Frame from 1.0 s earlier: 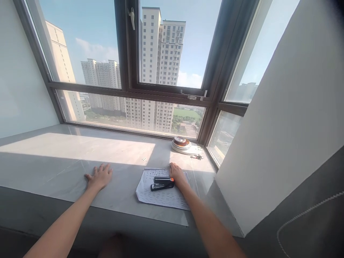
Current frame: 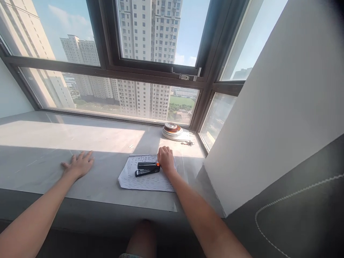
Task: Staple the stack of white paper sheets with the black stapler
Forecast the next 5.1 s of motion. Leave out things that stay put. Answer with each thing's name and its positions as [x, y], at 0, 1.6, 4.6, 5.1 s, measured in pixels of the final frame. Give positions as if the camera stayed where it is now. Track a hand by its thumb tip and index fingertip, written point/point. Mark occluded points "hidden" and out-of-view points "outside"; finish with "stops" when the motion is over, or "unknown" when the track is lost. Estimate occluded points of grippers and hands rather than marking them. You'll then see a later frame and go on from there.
right hand: [160, 153]/[159, 154] [185, 181]/[185, 186] [189, 184]/[188, 186] [190, 184]/[188, 185]

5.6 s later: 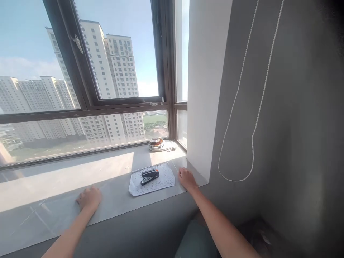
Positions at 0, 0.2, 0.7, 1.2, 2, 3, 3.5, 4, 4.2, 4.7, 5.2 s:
black stapler: [150, 176] [150, 176] [160, 168] [178, 168] [171, 172] [171, 172] [170, 171] [174, 170] stops
left hand: [98, 188]/[95, 192] [109, 188]/[108, 188] [138, 190]/[139, 182] [139, 191]/[138, 181] [139, 188]/[139, 180] [138, 187]/[138, 184] [137, 186]/[137, 184] [136, 185]/[137, 184] [136, 185]/[137, 183] [136, 184]/[136, 181] [134, 183]/[135, 181]
right hand: [180, 172]/[178, 175] [160, 170]/[159, 166] [164, 169]/[161, 164] [180, 169]/[177, 162] [173, 172]/[168, 166] [171, 175]/[168, 163] [171, 176]/[167, 168] [151, 157]/[155, 149] [156, 152]/[158, 148] [161, 160]/[161, 161] [169, 164]/[170, 165]

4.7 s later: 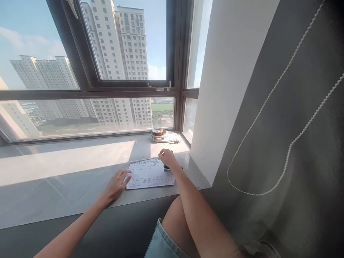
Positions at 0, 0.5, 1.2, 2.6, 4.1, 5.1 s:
right hand: [160, 154]/[159, 155] [168, 160]/[169, 161] [162, 169]/[167, 162] [168, 161]/[169, 162] [163, 163]/[166, 164] [163, 163]/[166, 164]

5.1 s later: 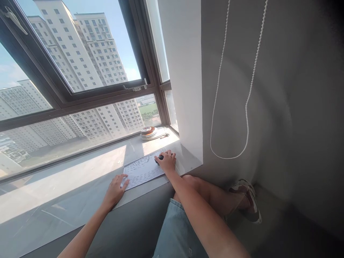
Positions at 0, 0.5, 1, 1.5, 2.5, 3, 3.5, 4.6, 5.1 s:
black stapler: [162, 158] [162, 158] [161, 158] [160, 158] [160, 158] [161, 157] [161, 158] [168, 150] [153, 160]
right hand: [156, 156]/[159, 157] [155, 157]/[159, 157] [155, 157]/[159, 158] [155, 158]/[159, 159] [155, 159]/[158, 159] [158, 153]/[162, 155] [155, 159]/[159, 158] [163, 149]/[168, 147] [150, 160]/[154, 156]

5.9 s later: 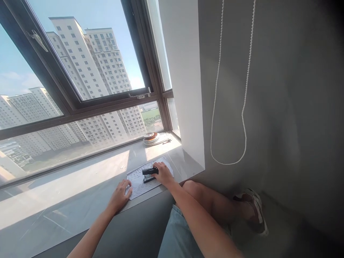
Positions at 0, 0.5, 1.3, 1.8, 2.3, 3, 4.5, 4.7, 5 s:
black stapler: [150, 174] [152, 174] [151, 172] [143, 174] [144, 174] [148, 172] [152, 174] stops
left hand: [131, 187]/[131, 187] [142, 182]/[142, 177] [137, 177]/[135, 173] unknown
right hand: [152, 174]/[153, 169] [161, 165]/[158, 169] [154, 174]/[152, 168] [147, 176]/[147, 178] [152, 172]/[148, 173] [151, 168]/[152, 163] [174, 152]/[173, 153] [172, 152]/[172, 153] [173, 151]/[171, 147]

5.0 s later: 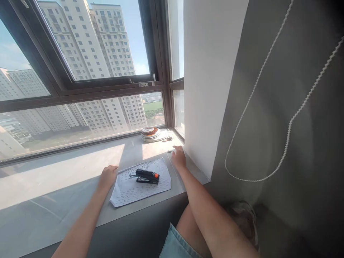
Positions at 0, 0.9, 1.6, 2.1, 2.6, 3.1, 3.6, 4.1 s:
shiny strip of staples: hidden hidden hidden [130, 170] [131, 172] [132, 178] stops
left hand: [115, 171]/[119, 169] [115, 172]/[114, 171] [116, 174]/[121, 170] [126, 177]/[130, 171] [128, 179]/[133, 172] [130, 180]/[132, 177] stops
right hand: [174, 153]/[172, 148] [146, 179]/[145, 173] [145, 180]/[144, 173] stops

